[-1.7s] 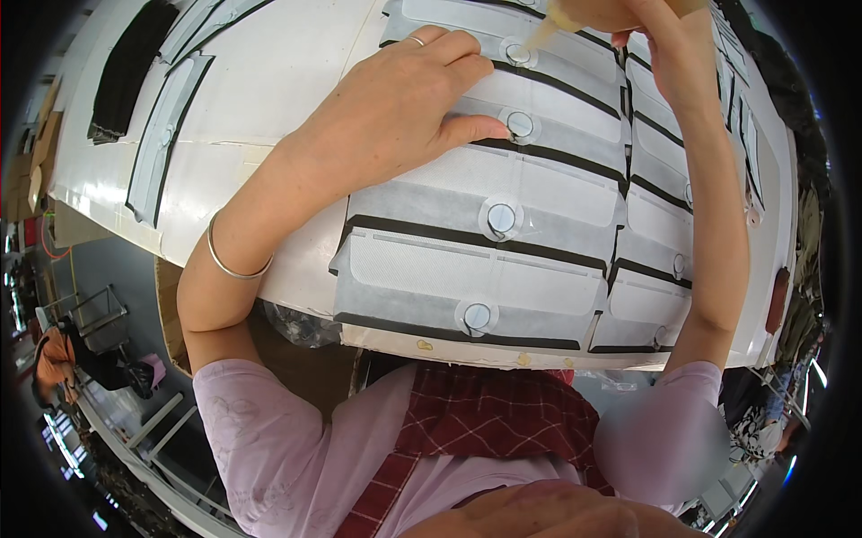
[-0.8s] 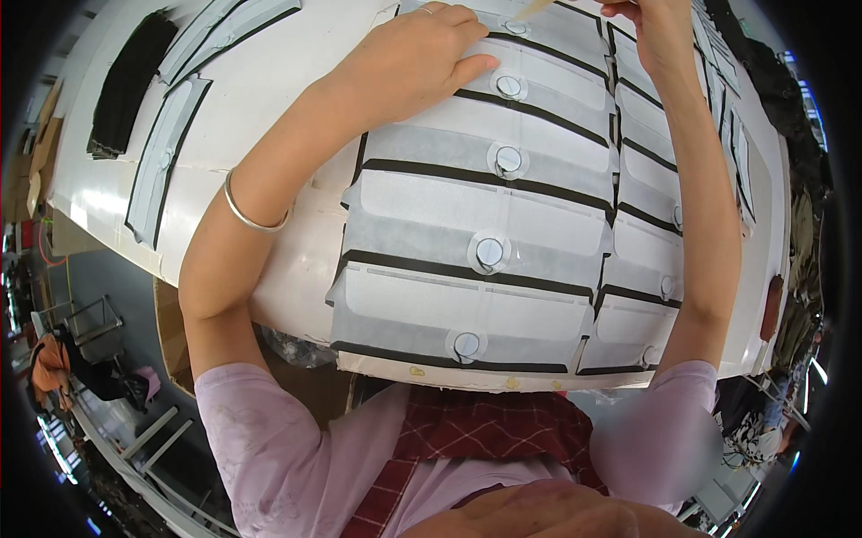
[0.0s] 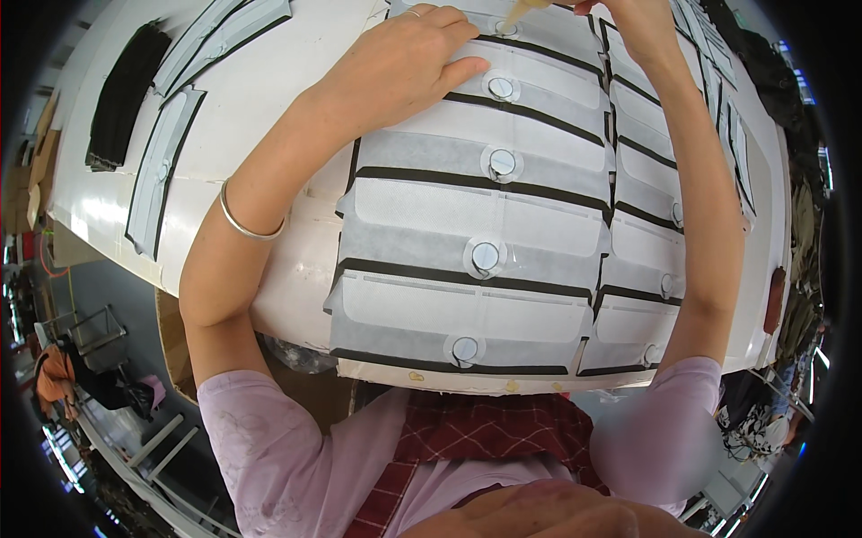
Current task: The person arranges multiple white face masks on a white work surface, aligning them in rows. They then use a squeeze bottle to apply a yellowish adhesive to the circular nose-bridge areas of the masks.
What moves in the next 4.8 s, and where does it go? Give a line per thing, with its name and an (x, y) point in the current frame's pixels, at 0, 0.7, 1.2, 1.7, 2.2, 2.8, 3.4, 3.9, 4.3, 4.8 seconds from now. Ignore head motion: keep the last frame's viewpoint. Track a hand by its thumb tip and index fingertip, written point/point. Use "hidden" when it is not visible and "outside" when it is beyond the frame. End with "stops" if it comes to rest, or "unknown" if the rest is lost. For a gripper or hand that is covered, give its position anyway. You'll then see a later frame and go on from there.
yellowish glue squeeze bottle: (552, 3) (701, 61) (706, 213) (693, 188) (680, 213) (658, 268) (716, 312) (673, 201) (663, 198) (690, 231)
left hand: (482, 63)/(468, 30) (462, 64)/(458, 39) (469, 133)/(467, 86) (512, 271)/(526, 210) (504, 312)/(527, 255) (497, 362)/(523, 298) (498, 362)/(525, 298) (521, 282)/(537, 210) (515, 284)/(527, 210) (514, 284)/(524, 208)
right hand: outside (713, 18)/(705, 3) (724, 217)/(704, 188) (704, 189)/(693, 156) (689, 220)/(675, 184) (646, 299)/(666, 212) (705, 335)/(734, 263) (663, 220)/(678, 167) (644, 224)/(666, 148) (658, 242)/(710, 183)

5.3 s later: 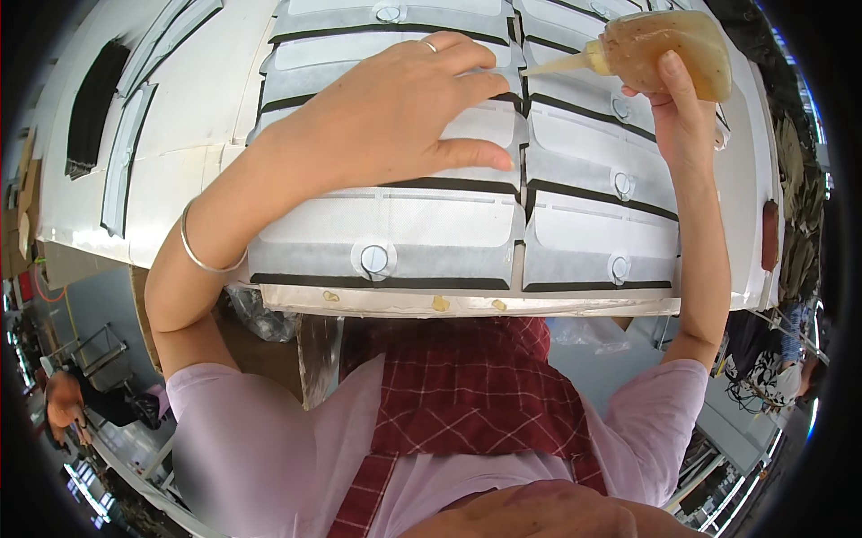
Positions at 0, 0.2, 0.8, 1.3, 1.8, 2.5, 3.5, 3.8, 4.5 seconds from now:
yellowish glue squeeze bottle: (660, 54) (650, 55) (640, 81) outside outside outside outside outside (668, 180)
left hand: (492, 164)/(496, 84) (490, 155)/(490, 80) (488, 165)/(491, 82) (497, 72)/(488, 22) (489, 70)/(476, 21) (483, 67)/(476, 18) (489, 9)/outside outside (491, 146)/(535, 167)
right hand: (673, 62)/(652, 36) (654, 57)/(633, 32) (609, 86)/(633, 24) outside outside outside outside outside (679, 191)/(660, 142)

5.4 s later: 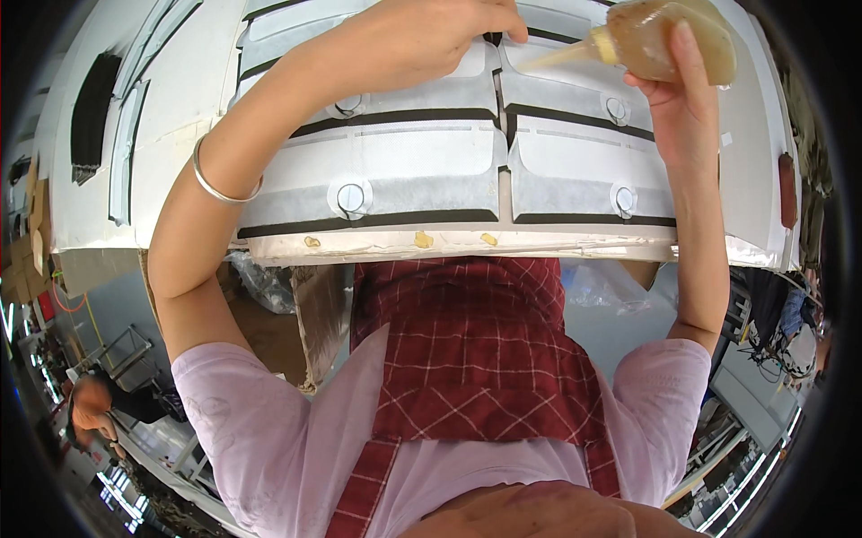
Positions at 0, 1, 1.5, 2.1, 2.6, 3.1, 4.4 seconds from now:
yellowish glue squeeze bottle: (667, 40) outside outside outside outside outside hidden
left hand: (470, 32)/(508, 33) outside outside outside outside outside outside
right hand: (685, 31)/(658, 10) outside outside outside outside outside unknown

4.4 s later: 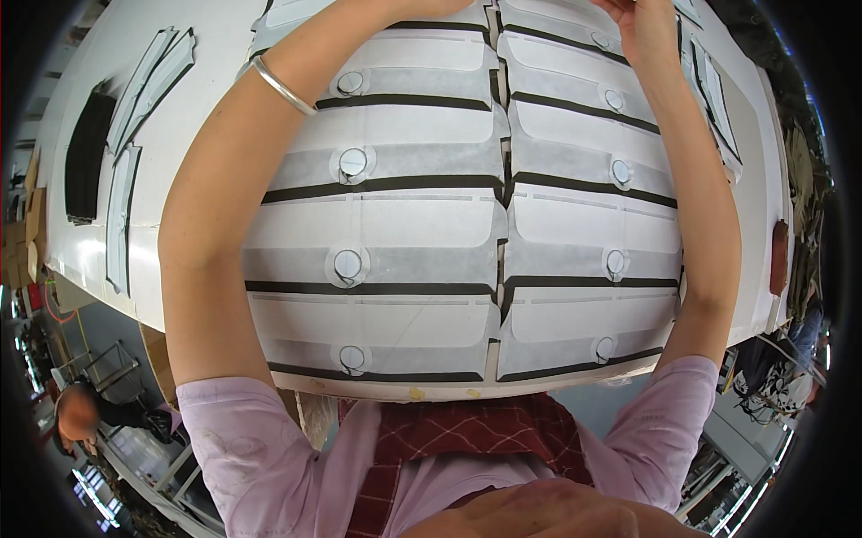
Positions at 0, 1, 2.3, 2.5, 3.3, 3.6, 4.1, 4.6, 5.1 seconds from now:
yellowish glue squeeze bottle: hidden (621, 6) (464, 100) (440, 94) (495, 57) (443, 18) (426, 50) (448, 47) outside
left hand: outside outside (333, 176)/(331, 84) (348, 152)/(350, 64) (331, 105)/(315, 29) (340, 74)/(330, 6) (348, 89)/(339, 8) (346, 85)/(334, 10) (348, 37)/outside
right hand: outside outside (464, 103)/(459, 51) (430, 94)/(427, 57) (534, 43)/(482, 15) outside (410, 42)/(414, 15) (459, 28)/(434, 16) outside

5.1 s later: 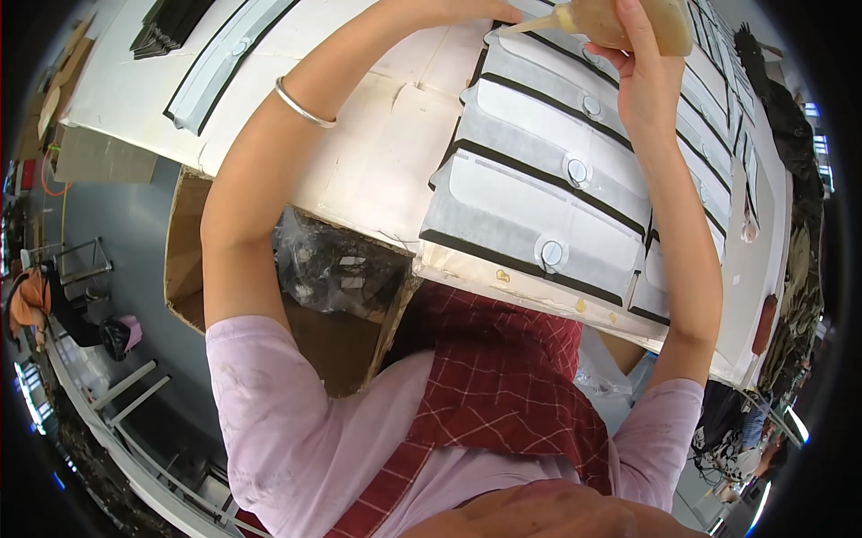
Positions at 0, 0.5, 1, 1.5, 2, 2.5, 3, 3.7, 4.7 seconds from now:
yellowish glue squeeze bottle: (628, 24) (623, 35) (656, 29) outside (622, 6) (633, 12) outside outside (763, 296)
left hand: (504, 16)/outside (504, 27)/outside outside outside outside outside outside outside outside
right hand: outside (623, 10)/(622, 4) (673, 5)/outside outside outside outside outside outside (774, 309)/(768, 269)

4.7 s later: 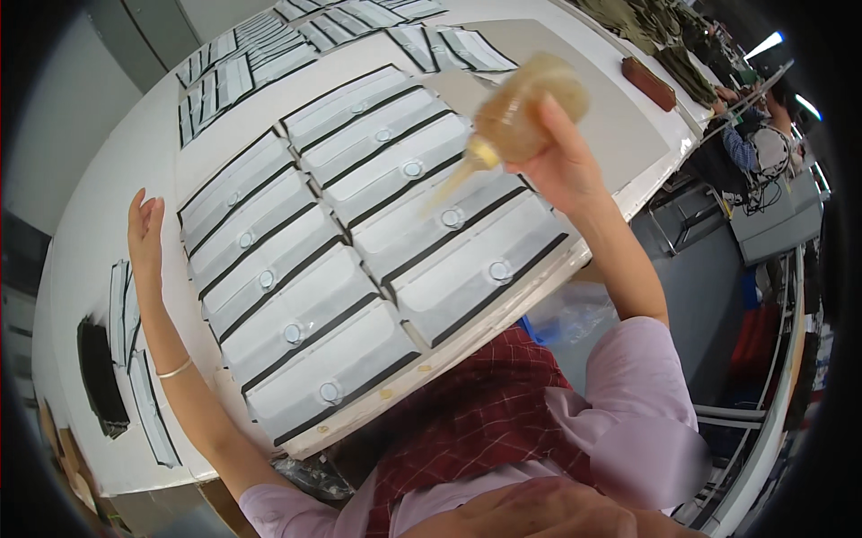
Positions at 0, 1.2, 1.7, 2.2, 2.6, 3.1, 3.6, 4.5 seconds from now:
yellowish glue squeeze bottle: (528, 110) (575, 118) (575, 123) (607, 97) (537, 89) (542, 95) (547, 91) (509, 69)
left hand: (157, 199)/(144, 188) (501, 244)/(493, 198) (504, 255)/(495, 200) (477, 223)/(470, 172) (469, 210)/(452, 167) (468, 215)/(448, 171) (465, 214)/(447, 172) (441, 175)/(418, 140)
right hand: (545, 99)/(505, 88) (579, 107)/(559, 100) (583, 116)/(564, 111) (621, 88)/(582, 85) (536, 67)/(521, 63) (542, 80)/(522, 80) (558, 79)/(534, 79) (499, 47)/(491, 44)

